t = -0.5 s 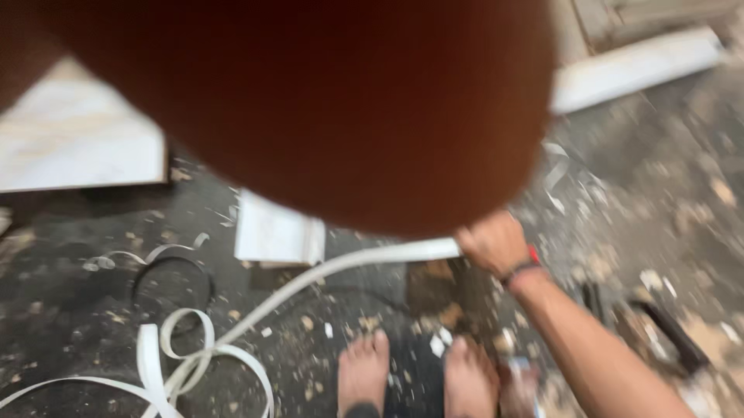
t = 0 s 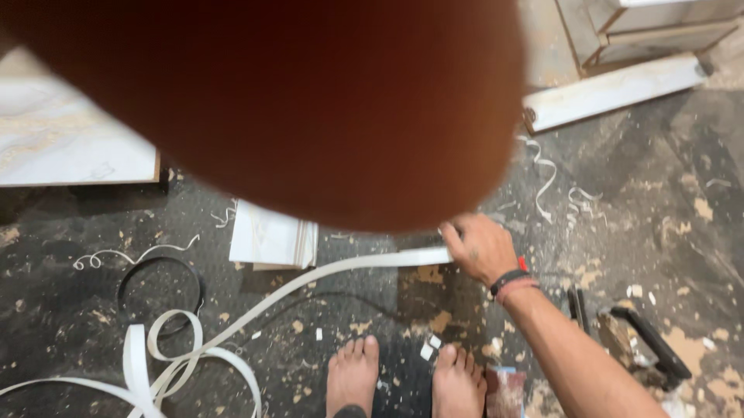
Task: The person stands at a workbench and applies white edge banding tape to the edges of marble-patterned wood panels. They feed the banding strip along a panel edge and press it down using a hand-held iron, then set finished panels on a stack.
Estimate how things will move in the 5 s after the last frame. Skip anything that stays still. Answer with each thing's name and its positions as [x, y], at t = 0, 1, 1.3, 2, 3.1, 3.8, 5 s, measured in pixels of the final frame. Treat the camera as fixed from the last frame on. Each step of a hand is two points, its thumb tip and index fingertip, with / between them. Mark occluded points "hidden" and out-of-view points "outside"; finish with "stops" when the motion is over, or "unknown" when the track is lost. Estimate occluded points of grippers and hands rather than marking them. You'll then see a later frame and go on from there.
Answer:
white edge banding strip: [298, 282] [295, 282] [294, 282] [297, 281] [293, 285] [280, 293] [278, 290]
left hand: [368, 356]/[367, 345] [363, 366]/[365, 342] [362, 365]/[364, 345] [364, 358]/[365, 345] [378, 349]/[378, 336] [414, 344]/[434, 263] [412, 255]/[409, 235]
right hand: [445, 227]/[453, 235] [442, 222]/[453, 233] [442, 222]/[453, 235] [442, 219]/[450, 229] [439, 227]/[445, 223] [440, 229]/[445, 238] [444, 215]/[453, 218]

